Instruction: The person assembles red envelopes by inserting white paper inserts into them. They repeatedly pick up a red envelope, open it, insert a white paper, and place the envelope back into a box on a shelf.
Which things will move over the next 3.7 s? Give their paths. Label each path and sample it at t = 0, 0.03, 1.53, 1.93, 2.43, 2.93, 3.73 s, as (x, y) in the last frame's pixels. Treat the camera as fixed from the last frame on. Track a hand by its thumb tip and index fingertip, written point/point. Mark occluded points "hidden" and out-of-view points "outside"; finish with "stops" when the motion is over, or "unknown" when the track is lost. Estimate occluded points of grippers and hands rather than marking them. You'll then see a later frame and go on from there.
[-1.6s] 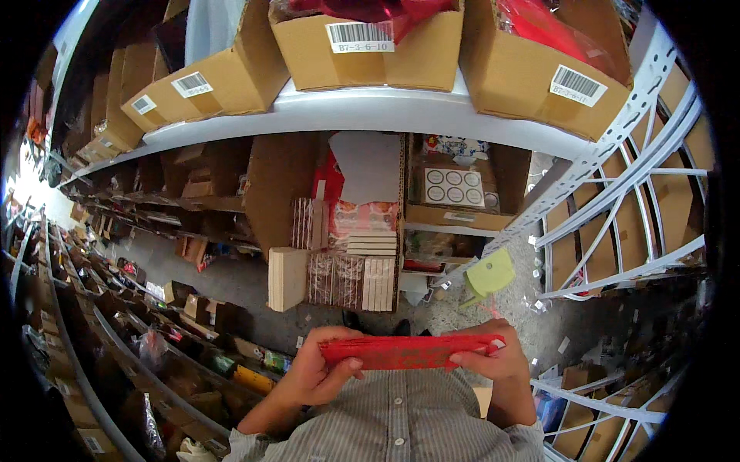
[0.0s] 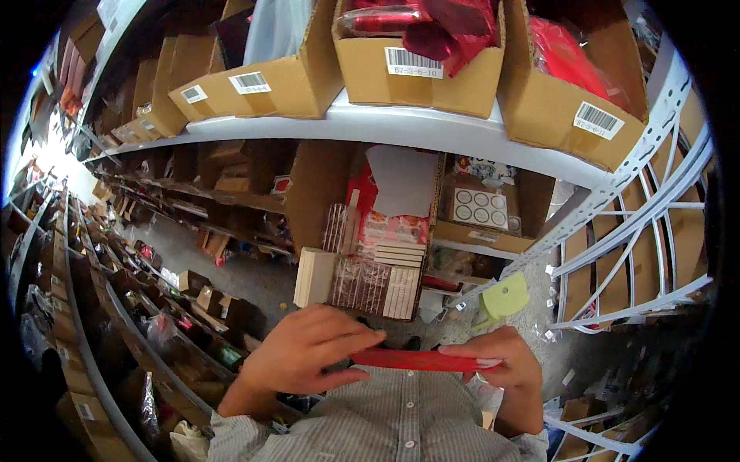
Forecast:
stack of red envelopes: (423, 360) (421, 362) (409, 195) (398, 193) (398, 193) (398, 193) hidden
cardboard box of envelopes and paper inserts: (364, 231) (364, 231) (364, 231) (364, 231) (382, 234) (380, 208) (381, 193)
left hand: (362, 368)/(378, 333) (364, 369)/(382, 338) (388, 204)/(386, 199) (298, 319)/(273, 283) (317, 309)/(318, 285) (332, 259)/(317, 238) (343, 216)/(329, 214)
right hand: (469, 376)/(447, 349) (468, 378)/(443, 351) (467, 335)/(467, 309) (428, 331)/(443, 300) (425, 334)/(435, 314) (432, 281)/(446, 278) (435, 245)/(438, 227)

